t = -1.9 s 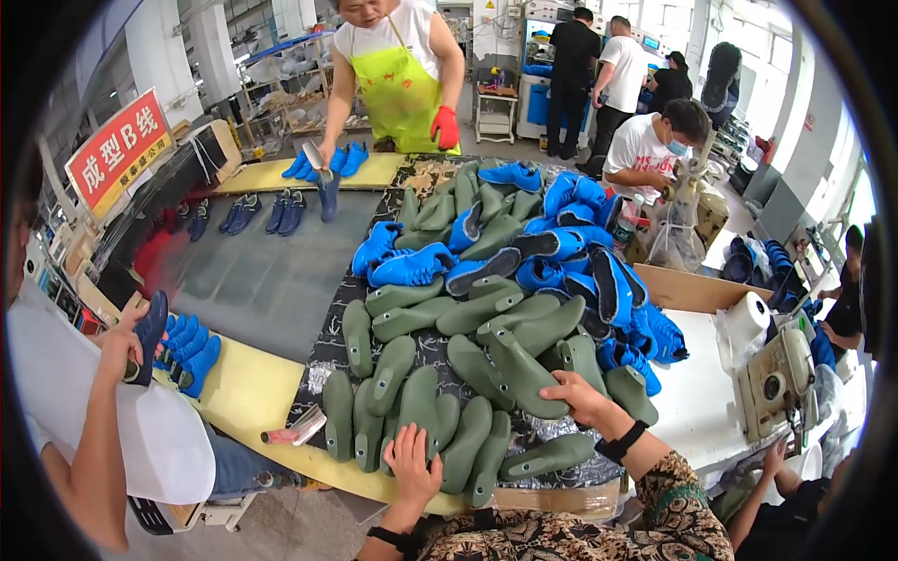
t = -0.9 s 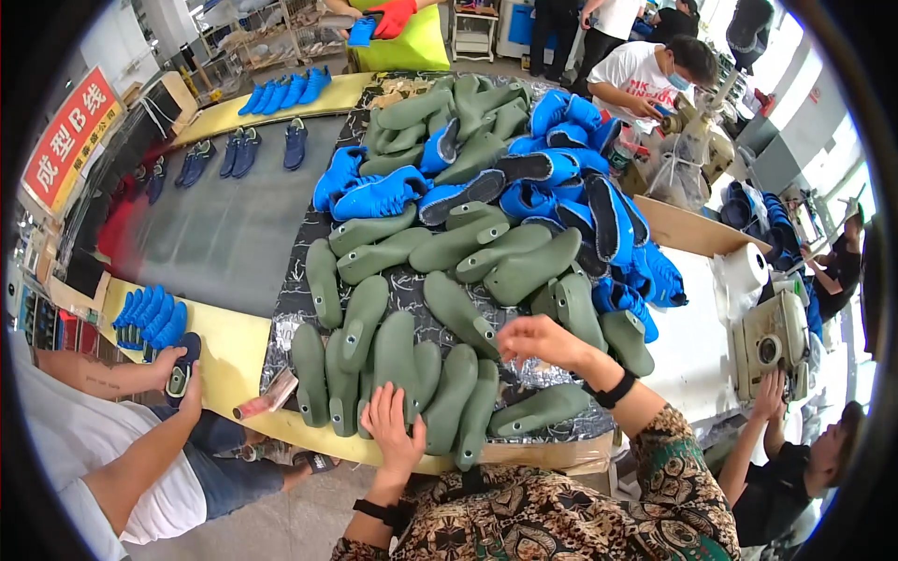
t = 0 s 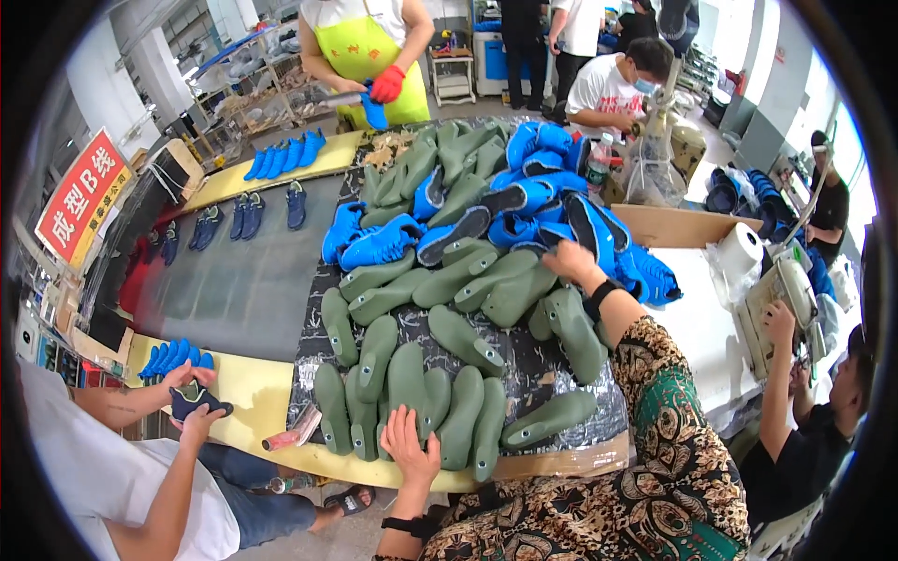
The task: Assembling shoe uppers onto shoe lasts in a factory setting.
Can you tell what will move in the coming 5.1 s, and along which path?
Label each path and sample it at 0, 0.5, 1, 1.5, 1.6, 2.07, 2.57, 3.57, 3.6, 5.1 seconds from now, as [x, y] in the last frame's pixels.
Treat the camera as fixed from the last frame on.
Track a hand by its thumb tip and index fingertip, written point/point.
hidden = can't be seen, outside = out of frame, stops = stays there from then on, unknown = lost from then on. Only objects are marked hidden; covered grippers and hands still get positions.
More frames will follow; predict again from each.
green shoe last: [522, 292] [512, 289] [462, 206] stops
green shoe last: [494, 278] [494, 278] [494, 278] [497, 289] [497, 288] [425, 304] [454, 384] stops
green shoe last: [453, 278] [453, 278] [453, 278] [453, 278] [453, 278] [453, 278] [453, 278] [402, 339] [406, 339] [415, 340]
green shoe last: [575, 334] [575, 334] [575, 334] [575, 334] [575, 334] [575, 334] [575, 334] [575, 334] [575, 334] [554, 348]
right hand: [545, 260]/[562, 255] [542, 262]/[548, 262] [504, 168]/[498, 170] [487, 306]/[487, 293] [483, 300]/[477, 289] [460, 313]/[455, 298] [488, 347]/[467, 338] [429, 354]/[435, 357] [434, 361]/[439, 362] [572, 378]/[582, 366]

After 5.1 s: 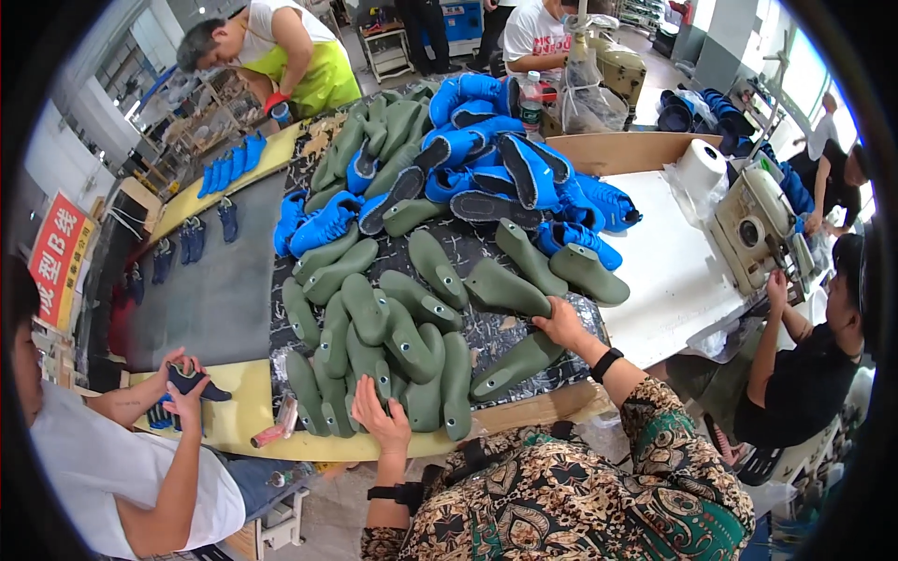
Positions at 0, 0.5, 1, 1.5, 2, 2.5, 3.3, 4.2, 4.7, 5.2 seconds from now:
green shoe last: [507, 290] [506, 317] [497, 337] stops
green shoe last: [529, 257] [529, 257] [511, 245] [507, 278] stops
green shoe last: [589, 273] [589, 273] [589, 273] [589, 273] [587, 271] [587, 274] [365, 141] hidden hidden hidden
left hand: [391, 399]/[369, 380] [388, 400]/[366, 379] [385, 403]/[363, 383] [384, 406]/[362, 385] [393, 404]/[369, 382] [391, 400]/[368, 379] [400, 405]/[376, 385] [336, 419]/[308, 419] [328, 413]/[311, 420] [309, 418]/[285, 417]
right hand: [534, 318]/[542, 304] [526, 275]/[528, 274] [512, 256]/[513, 237] [550, 267]/[550, 246] [610, 285]/[612, 292] [625, 289]/[621, 288] [395, 210]/[392, 213] [536, 348]/[526, 338] stops

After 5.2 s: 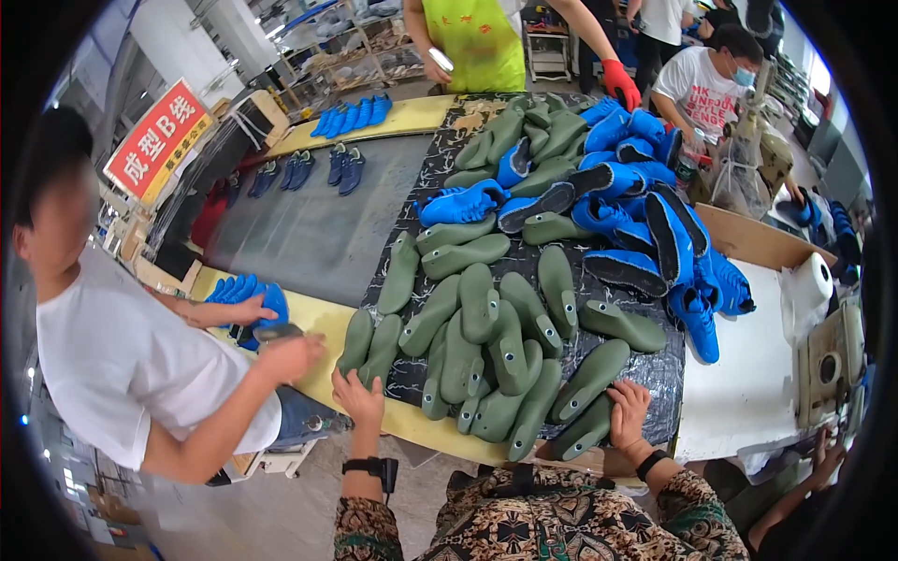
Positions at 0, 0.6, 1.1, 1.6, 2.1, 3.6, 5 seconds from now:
green shoe last: [554, 229] [554, 229] [554, 229] [556, 235] [506, 294] [523, 317] [523, 317]
left hand: [375, 381]/[353, 370] [440, 287]/[434, 275] [492, 247]/[491, 233] [540, 242]/[535, 228] [497, 275]/[489, 271] [490, 387]/[487, 380] [491, 387]/[486, 378]

